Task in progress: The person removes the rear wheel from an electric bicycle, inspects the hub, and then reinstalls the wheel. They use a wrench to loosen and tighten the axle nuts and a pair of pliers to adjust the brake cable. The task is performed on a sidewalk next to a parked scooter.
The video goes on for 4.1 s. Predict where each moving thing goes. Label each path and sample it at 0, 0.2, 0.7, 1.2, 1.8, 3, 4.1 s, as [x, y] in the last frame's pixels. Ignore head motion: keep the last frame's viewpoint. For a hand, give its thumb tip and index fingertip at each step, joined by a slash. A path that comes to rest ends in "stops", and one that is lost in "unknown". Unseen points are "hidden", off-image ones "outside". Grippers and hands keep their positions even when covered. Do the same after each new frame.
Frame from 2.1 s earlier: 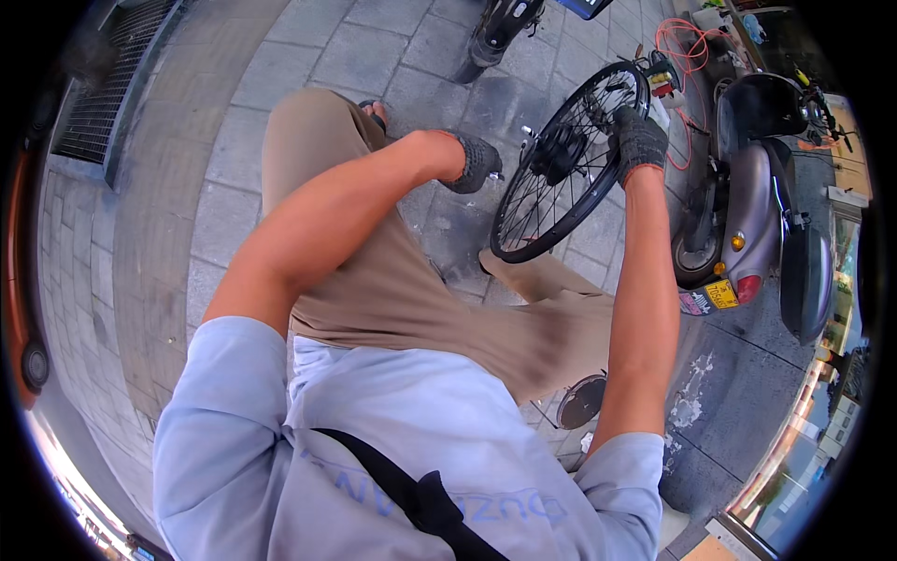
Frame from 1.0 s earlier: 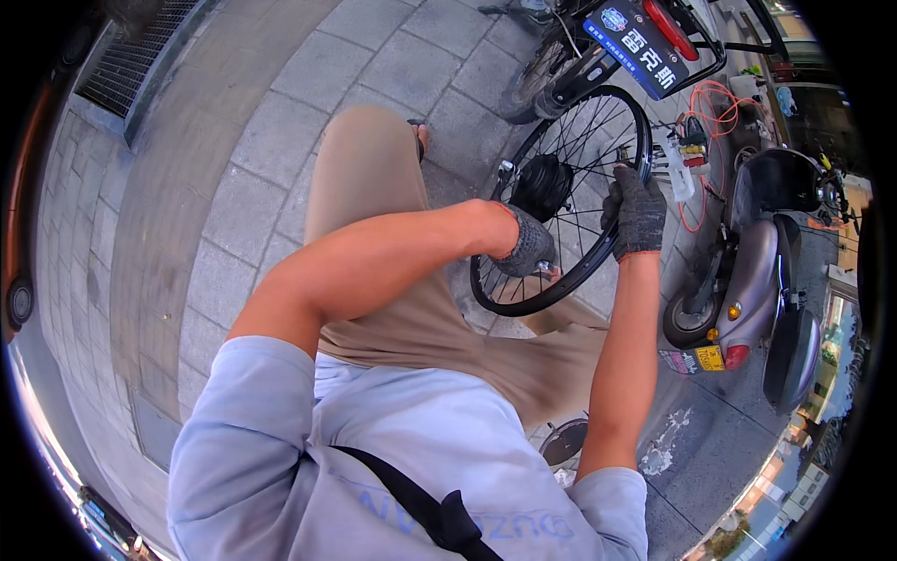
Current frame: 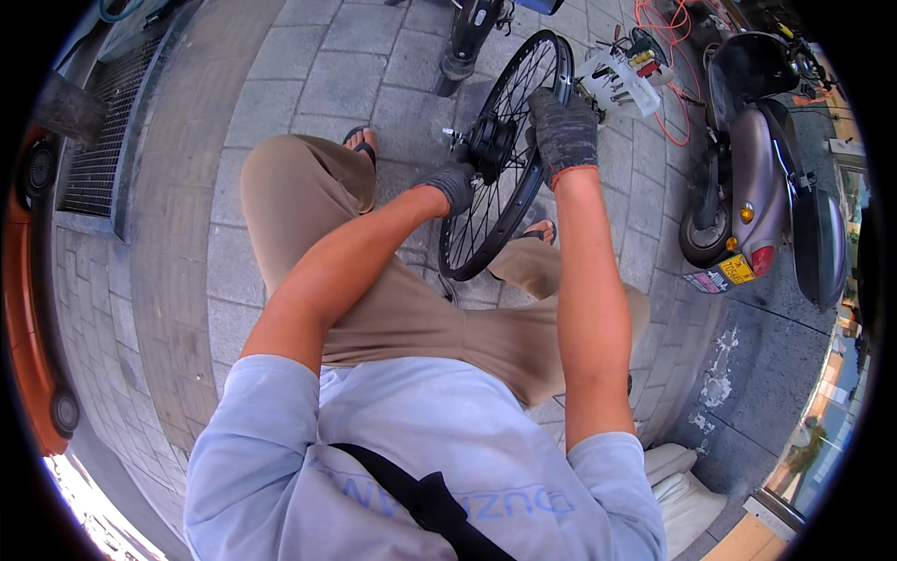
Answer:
small silver wrench: [478, 179] [475, 172] [474, 164] [477, 168] [485, 155] [481, 157] [489, 157]
left hand: [464, 185]/[472, 176] [471, 181]/[478, 172] [474, 167]/[474, 156] [480, 170]/[481, 160] [485, 167]/[487, 161] stops
right hand: [537, 92]/[544, 107] [538, 95]/[545, 108] [541, 101]/[546, 105] [541, 111]/[546, 110] [551, 101]/[554, 108] stops

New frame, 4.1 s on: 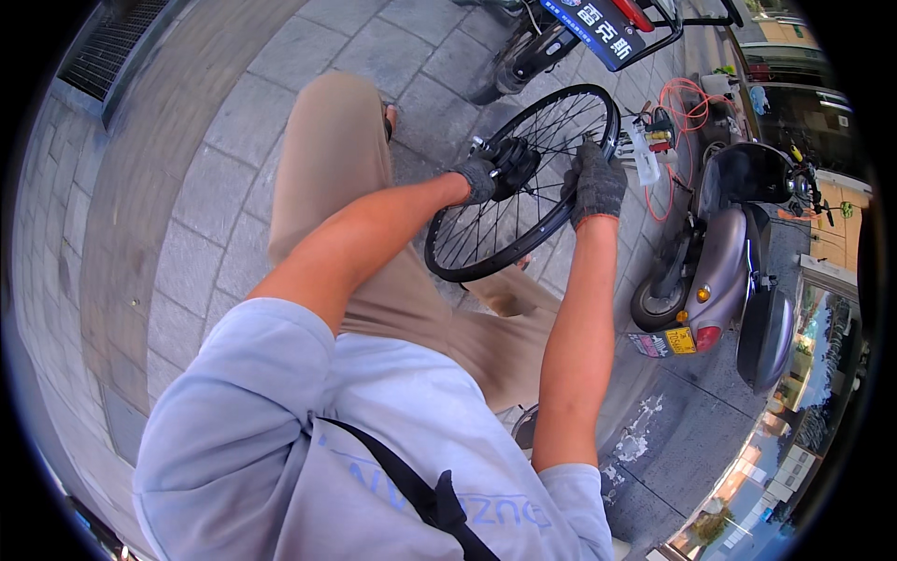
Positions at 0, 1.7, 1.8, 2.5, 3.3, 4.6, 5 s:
small silver wrench: [495, 171] hidden hidden [499, 178] [499, 191] hidden [471, 213]
left hand: [486, 181]/[494, 176] [495, 189]/[497, 183] [495, 189]/[497, 182] [486, 189]/[486, 185] [478, 198]/[482, 195] [454, 218]/[460, 215] [447, 216]/[452, 213]

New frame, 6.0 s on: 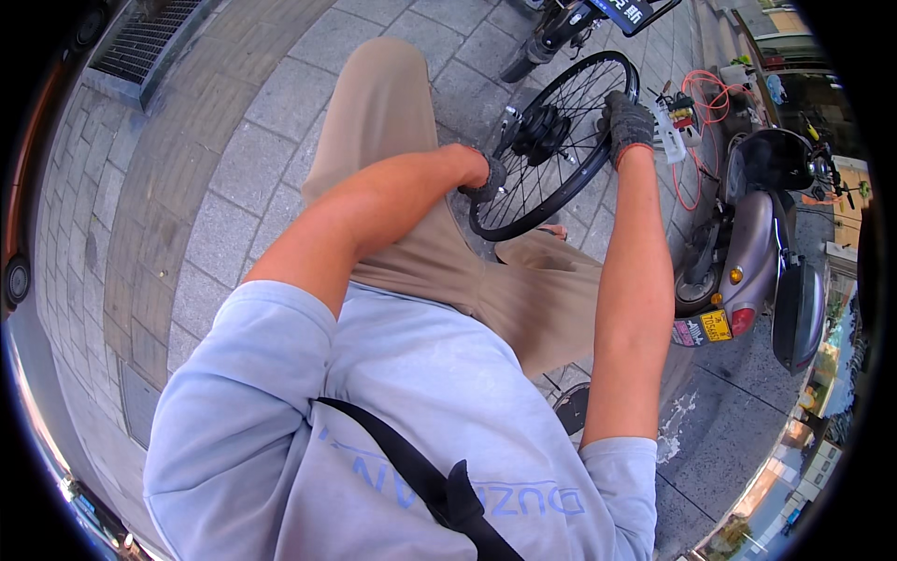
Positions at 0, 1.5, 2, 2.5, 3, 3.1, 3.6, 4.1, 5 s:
black spoked wheel with hub motor: [547, 139] [543, 136] [545, 135] [541, 134] [548, 136] [552, 141] [546, 135] [549, 137] [569, 136]
left hand: [478, 190]/[477, 189] [470, 203]/[472, 202] [462, 200]/[462, 199] [463, 201]/[462, 198] [468, 203]/[467, 200] [470, 204]/[470, 202] [477, 201]/[479, 199] [484, 202]/[486, 200] [491, 122]/[493, 128]
right hand: [609, 91]/[607, 102] [603, 93]/[606, 104] [602, 90]/[605, 100] [599, 88]/[603, 98] [604, 93]/[606, 102] [607, 93]/[606, 104] [610, 92]/[611, 102] [610, 90]/[611, 101] [626, 114]/[624, 119]

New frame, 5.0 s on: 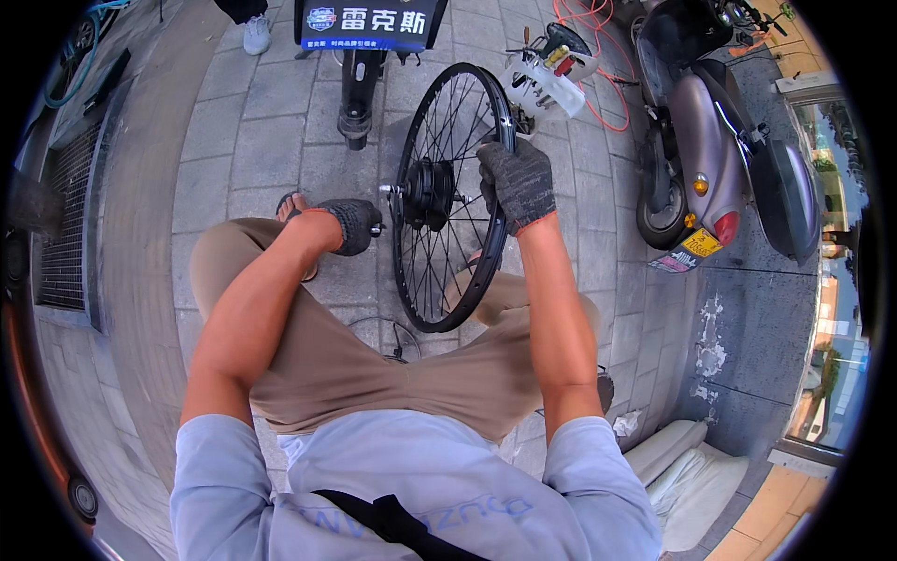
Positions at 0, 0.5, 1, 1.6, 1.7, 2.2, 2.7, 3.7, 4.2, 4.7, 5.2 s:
black spoked wheel with hub motor: [443, 194] [504, 146] [522, 121] [524, 103] [526, 105] [527, 104] [537, 109] stops
small silver wrench: [377, 229] [393, 221] [396, 229] [397, 238] [399, 238] [404, 233] [399, 181] [451, 126] [485, 111] [360, 179] [249, 77]
left hand: [357, 234]/[365, 233] [369, 223]/[385, 221] [381, 231]/[392, 224] [380, 237]/[391, 231] [379, 235]/[391, 229] [387, 232]/[402, 226] [428, 183]/[433, 173] [345, 360]/[344, 364] [279, 277]/[286, 279] [363, 194]/[367, 230] [250, 80]/[267, 99]
right hand: [484, 146]/[486, 150] [540, 105]/[541, 116] [577, 70]/[582, 58] [575, 49]/[580, 37] [576, 51]/[581, 36] [580, 55]/[584, 42] [464, 191]/[460, 169] [466, 147]/[470, 153] [482, 132]/[486, 136] [344, 219]/[364, 208] [274, 94]/[287, 78]

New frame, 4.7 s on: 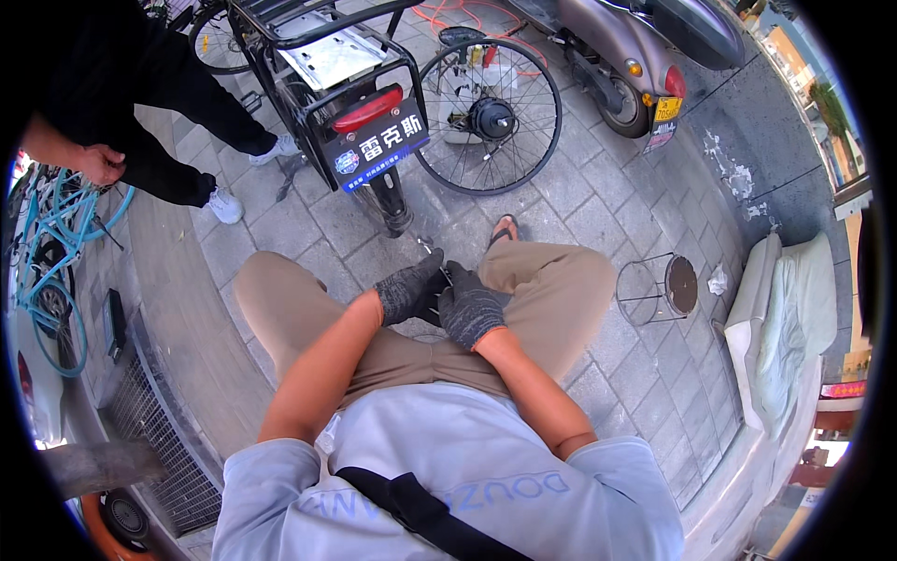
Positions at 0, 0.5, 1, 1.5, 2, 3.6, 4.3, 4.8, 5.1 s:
small silver wrench: [430, 254] [285, 236] [248, 172] [259, 163] [261, 162] hidden [263, 161] [261, 139] [244, 138]
black electric bicycle with rear rack: [336, 70] [336, 70] [252, 85] [278, 88] [303, 77] [261, 74] [241, 75] [247, 69] [250, 66]
left hand: [443, 262]/[458, 284] [286, 242]/[310, 247] [297, 183]/[303, 185] [322, 182]/[331, 183] [322, 176]/[321, 174] [323, 151]/[324, 159] [322, 176]/[326, 178] [309, 152]/[321, 168] [296, 152]/[315, 161]
right hand: [444, 287]/[448, 270] [392, 240]/[383, 224] outside outside outside [236, 45]/[244, 41] [252, 46]/[253, 51] [255, 43]/[254, 46] [259, 40]/[260, 44]

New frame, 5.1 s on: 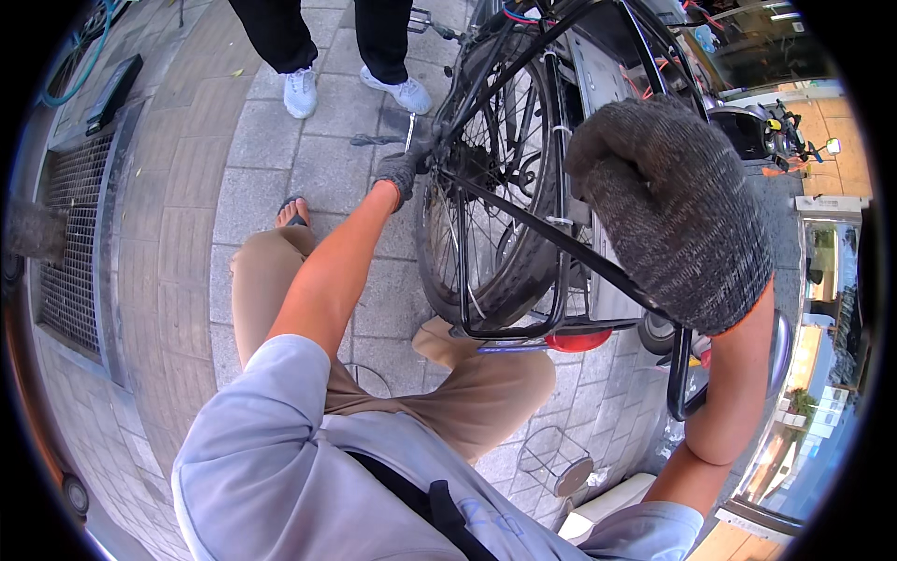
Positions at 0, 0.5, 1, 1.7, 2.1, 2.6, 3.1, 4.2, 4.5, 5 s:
small silver wrench: [409, 136] [383, 242] [387, 330] stops
black electric bicycle with rear rack: [552, 140] [548, 140] [546, 95] [583, 75] [608, 85] [531, 129] [501, 94] [504, 106] stops
left hand: [420, 140]/[425, 161] [388, 248]/[376, 263] [430, 145]/[426, 154] [429, 148]/[414, 170] [429, 145]/[420, 171] [437, 147]/[430, 171] [442, 152]/[433, 181] [431, 140]/[427, 162] [426, 146]/[427, 178] [427, 144]/[428, 178]
right hand: [620, 167]/[608, 163] [621, 162]/[610, 158] [609, 161]/[603, 155] [590, 170]/[599, 161] [605, 171]/[605, 162] [629, 171]/[606, 154] [644, 188]/[615, 167] [626, 181]/[604, 164] [623, 177]/[605, 164] [633, 172]/[607, 161]

